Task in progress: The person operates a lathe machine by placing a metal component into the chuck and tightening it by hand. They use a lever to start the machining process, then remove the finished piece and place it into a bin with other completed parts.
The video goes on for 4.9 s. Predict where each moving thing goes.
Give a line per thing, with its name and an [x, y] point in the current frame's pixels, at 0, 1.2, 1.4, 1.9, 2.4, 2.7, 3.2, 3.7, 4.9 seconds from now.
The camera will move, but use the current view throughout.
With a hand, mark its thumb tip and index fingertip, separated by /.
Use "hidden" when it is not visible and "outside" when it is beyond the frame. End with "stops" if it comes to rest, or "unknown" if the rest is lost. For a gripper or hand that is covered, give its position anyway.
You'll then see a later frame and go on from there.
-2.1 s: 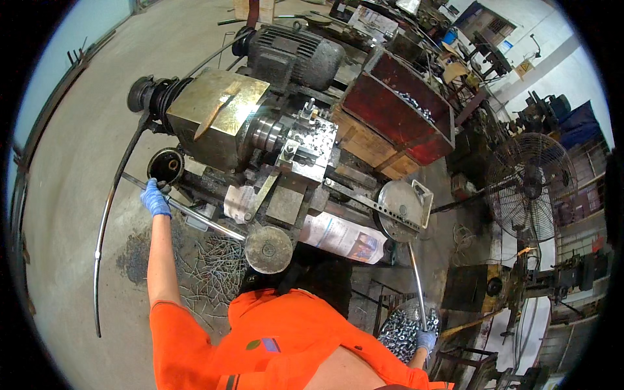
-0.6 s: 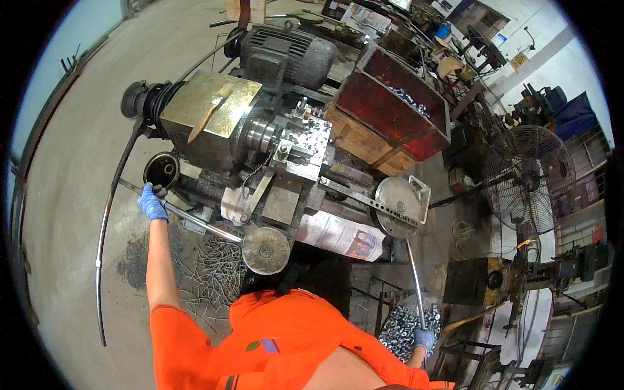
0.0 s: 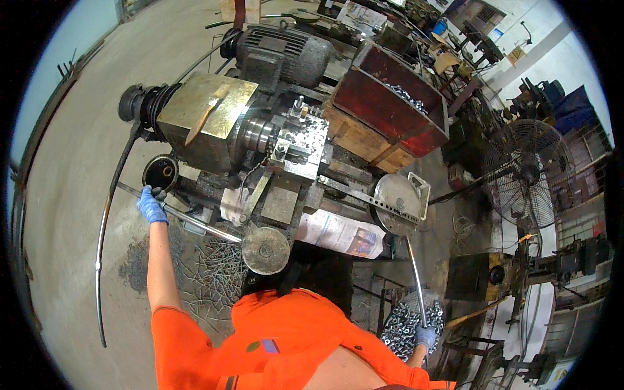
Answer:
long bent metal lever: [106, 212] [106, 212] [106, 212] [106, 212] [106, 212] [106, 212] [98, 219] [94, 216] [98, 209]
chrome lever with thick round hub: [197, 223] [187, 223] [180, 219] stops
chrome lever on large disc: [415, 273] [433, 223] [442, 224] stops
small steel plug gauge: hidden hidden hidden hidden [314, 149] [266, 137] [279, 131] hidden hidden
left hand: [148, 185]/[150, 186] [147, 192]/[153, 197] [143, 205]/[149, 207] [195, 221]/[190, 224] [178, 228]/[174, 225] [115, 217]/[111, 209] [97, 216]/[96, 223] [95, 208]/[96, 222] [134, 193]/[123, 181]
right hand: [419, 327]/[425, 332] [426, 223]/[442, 217] [409, 245]/[428, 241] [399, 265]/[403, 266] [312, 149]/[318, 157] [264, 137]/[278, 138] [275, 133]/[284, 132] [260, 149]/[270, 144] [364, 104]/[380, 92]

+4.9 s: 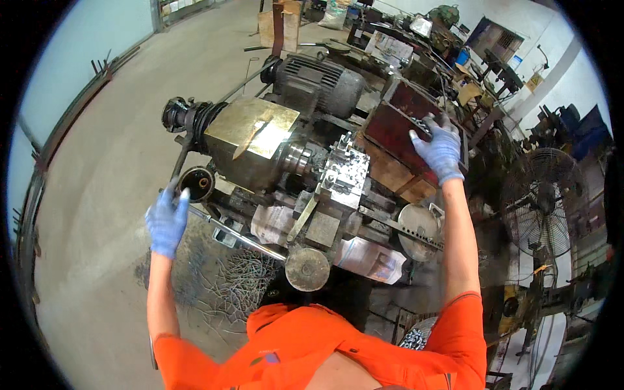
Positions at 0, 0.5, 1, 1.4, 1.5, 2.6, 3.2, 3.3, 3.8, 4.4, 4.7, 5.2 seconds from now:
wooden-handled brush: [253, 134] [250, 136] [203, 136] [272, 145] [250, 133] [271, 149] [255, 125] stops
small metal component: hidden hidden hidden hidden hidden hidden hidden hidden hidden hidden [432, 316] [408, 263]
small steel plug gauge: hidden [386, 252] [383, 265] [381, 273] [383, 273] [389, 280] hidden hidden hidden hidden hidden hidden
left hand: [184, 198]/[172, 185] [245, 157]/[240, 140] [201, 147]/[199, 138] [257, 158]/[254, 150] [250, 141]/[245, 135] [265, 160]/[265, 150] [234, 130]/[224, 114] [201, 129]/[194, 125] [198, 135]/[193, 153] [196, 143]/[193, 134] [193, 145]/[189, 143] [346, 213]/[346, 198]
right hand: [408, 134]/[421, 124] [379, 248]/[385, 239] [374, 265]/[380, 258] [371, 272]/[377, 265] [373, 274]/[379, 267] [382, 280]/[386, 275] [389, 291]/[394, 288] [416, 309]/[417, 311] [419, 323]/[423, 330] [417, 320]/[422, 326] [428, 316]/[431, 322] [402, 277]/[402, 272]

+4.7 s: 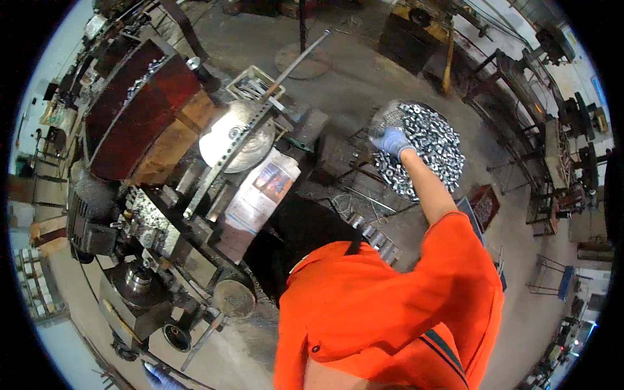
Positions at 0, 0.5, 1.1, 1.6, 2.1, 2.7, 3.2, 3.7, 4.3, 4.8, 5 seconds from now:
long bent metal lever: [175, 372] [175, 372] [175, 372] [175, 372] [175, 372] outside outside outside outside stops
steel tool slide block: [152, 223] [152, 223] [152, 223] [152, 223] [152, 223] [152, 223] [152, 223] [152, 223] [152, 223] [152, 223] [160, 213]
small metal component: [375, 134] [260, 194] [205, 264] [207, 274] [167, 262] [150, 249] hidden hidden [150, 248] stops
left hand: [145, 365]/[145, 362] [176, 285]/[169, 269] [202, 266]/[212, 274] [207, 273]/[210, 272] [196, 385]/[197, 386] [226, 379]/[232, 380] [247, 385]/outside outside [226, 315]/[225, 316] [216, 334]/[215, 336] [201, 351]/[202, 352]
right hand: [372, 140]/[383, 136] [272, 217]/[269, 209] [227, 300]/[224, 273] [228, 298]/[230, 278] [184, 291]/[175, 275] [158, 276]/[158, 257] [155, 282]/[150, 256] [151, 281]/[152, 257] [206, 171]/[208, 160] [283, 86]/[283, 70] [304, 74]/[302, 57]

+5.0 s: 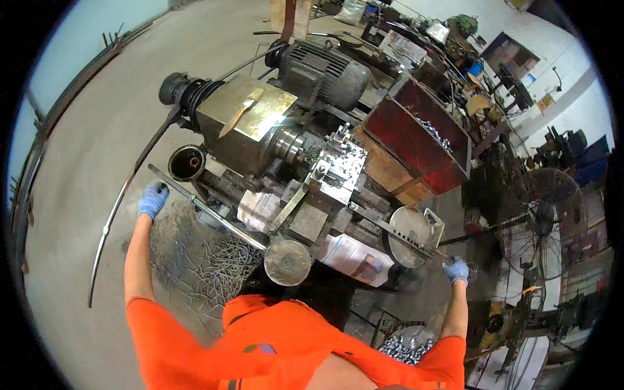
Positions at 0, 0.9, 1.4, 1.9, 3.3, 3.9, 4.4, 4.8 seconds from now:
chrome lever on large disc: [455, 261] [424, 308] stops
left hand: [168, 189]/[165, 188] [172, 170]/[170, 175] [172, 170]/[173, 173] stops
right hand: [443, 264]/[454, 258] [423, 351]/[428, 356] [420, 350]/[427, 357] [420, 350]/[425, 355] [416, 356]/[424, 358] stops

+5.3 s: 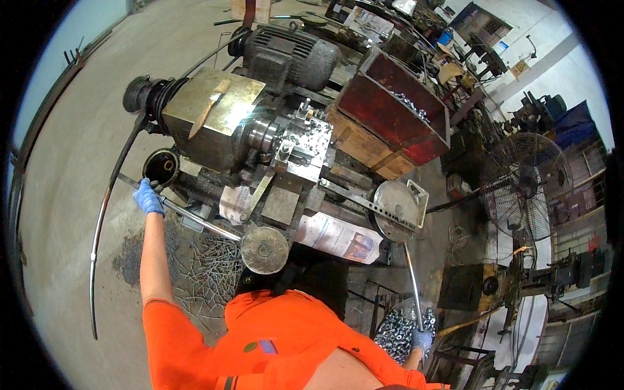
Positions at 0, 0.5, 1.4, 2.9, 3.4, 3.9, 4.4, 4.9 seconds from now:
chrome lever on large disc: [413, 279] [413, 279] [411, 280] [440, 228] stops
small steel plug gauge: hidden hidden hidden hidden hidden hidden [324, 156] [298, 137]
left hand: [147, 177]/[148, 177] [146, 176]/[147, 178] [146, 176]/[148, 177] [152, 181]/[156, 183] [181, 211]/[176, 211] [197, 218]/[192, 218] [196, 219]/[189, 220] [158, 215]/[154, 211]
right hand: [417, 331]/[423, 334] [413, 332]/[423, 335] [412, 334]/[419, 338] [436, 231]/[447, 228] [407, 262]/[417, 261] [400, 240]/[403, 242] [320, 159]/[326, 162] [293, 134]/[299, 140]

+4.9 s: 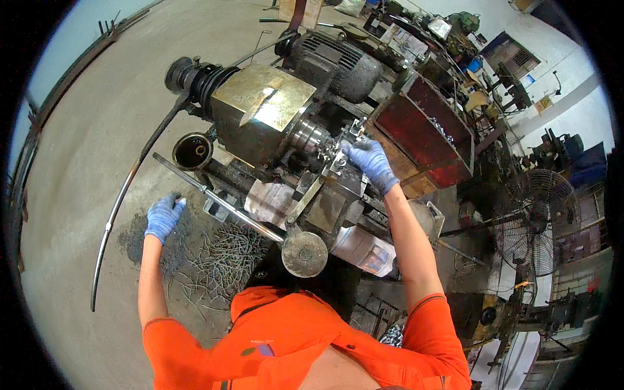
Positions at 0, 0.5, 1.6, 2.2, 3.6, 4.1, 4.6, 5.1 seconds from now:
long bent metal lever: [125, 187] [125, 187] [125, 187] [129, 177] [163, 159] [158, 187] stops
wooden-handled brush: [260, 101] [260, 101] [260, 101] [260, 101] [260, 101] [260, 101] [261, 103] [240, 105]
small steel plug gauge: [345, 146] [348, 149] [387, 258] [367, 171] hidden hidden [387, 242] [388, 260]
left hand: [184, 200]/[178, 196] [245, 187]/[241, 176] [294, 194]/[292, 177] [126, 178]/[118, 167] [154, 207]/[143, 207] [235, 133]/[223, 104] [258, 126]/[256, 109] [239, 121]/[237, 110]
right hand: [342, 142]/[344, 149] [346, 151]/[350, 150] [384, 255]/[385, 253] [358, 174]/[362, 172] [306, 153]/[325, 147] [436, 133]/[446, 130] [378, 238]/[383, 231] [380, 259]/[381, 253]

